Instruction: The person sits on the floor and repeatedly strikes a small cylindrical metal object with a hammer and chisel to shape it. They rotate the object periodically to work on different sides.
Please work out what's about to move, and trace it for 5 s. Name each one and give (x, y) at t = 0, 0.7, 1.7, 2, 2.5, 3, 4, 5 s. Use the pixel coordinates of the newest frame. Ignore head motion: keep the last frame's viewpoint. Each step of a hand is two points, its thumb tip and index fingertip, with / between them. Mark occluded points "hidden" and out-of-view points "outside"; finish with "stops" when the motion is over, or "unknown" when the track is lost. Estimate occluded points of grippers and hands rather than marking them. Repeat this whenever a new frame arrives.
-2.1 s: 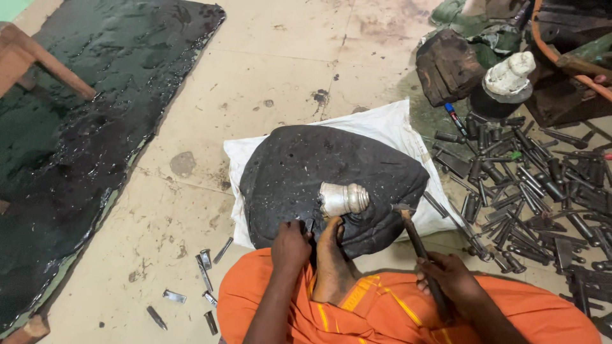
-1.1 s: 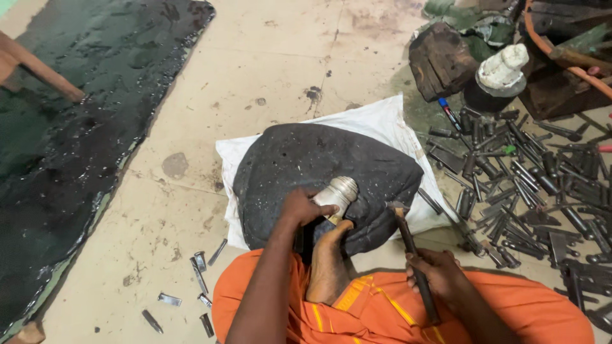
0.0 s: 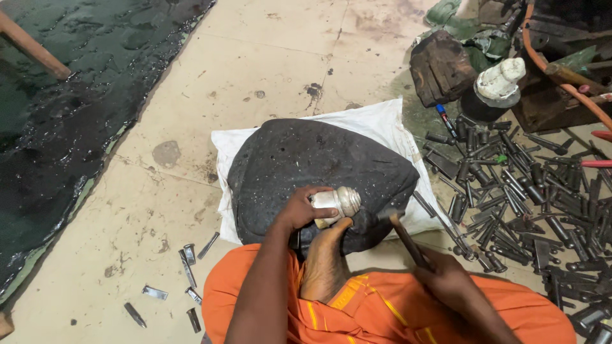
wooden-handled hammer: (414, 252) (400, 252) (406, 256) (416, 257) (400, 210) (373, 179) (511, 152) (419, 212)
short steel chisel: (296, 239) (296, 239) (300, 225) (282, 209) (323, 174) (329, 179) (331, 191) (328, 208)
left hand: (335, 215)/(332, 193) (334, 214)/(332, 191) (303, 236)/(294, 222) (292, 215)/(290, 203) (336, 176)/(330, 172) (338, 181)/(336, 174) (335, 197)/(337, 185) (326, 208)/(333, 196)
right hand: (411, 270)/(410, 259) (397, 267)/(396, 253) (406, 264)/(402, 248) (419, 259)/(410, 253) (396, 223)/(397, 201) (392, 192)/(393, 178) (449, 211)/(444, 189) (425, 248)/(426, 222)

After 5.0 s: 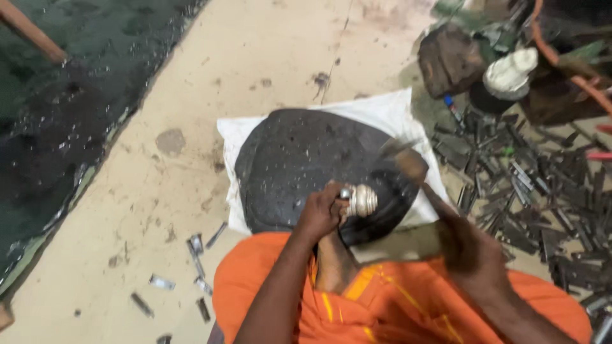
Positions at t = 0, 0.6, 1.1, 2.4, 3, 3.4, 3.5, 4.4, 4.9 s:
wooden-handled hammer: (435, 201) (423, 236) (408, 228) (429, 199) (472, 196) (440, 213) (436, 254) (435, 225) (416, 224)
short steel chisel: (344, 196) (348, 203) (347, 209) (348, 182) (351, 195) (350, 201) (352, 201) (316, 211) hidden
left hand: (338, 198)/(346, 185) (341, 206)/(348, 187) (346, 211)/(349, 191) (345, 187)/(346, 173) (344, 200)/(349, 184) (344, 204)/(350, 186) (347, 209)/(351, 189) (313, 215)/(314, 201) (295, 230)/(285, 217)
right hand: (442, 237)/(443, 211) (438, 257)/(427, 233) (433, 255)/(435, 234) (430, 220)/(431, 203) (467, 234)/(477, 203) (447, 246)/(449, 233) (442, 256)/(445, 242) (442, 241)/(450, 223) (418, 228)/(411, 229)

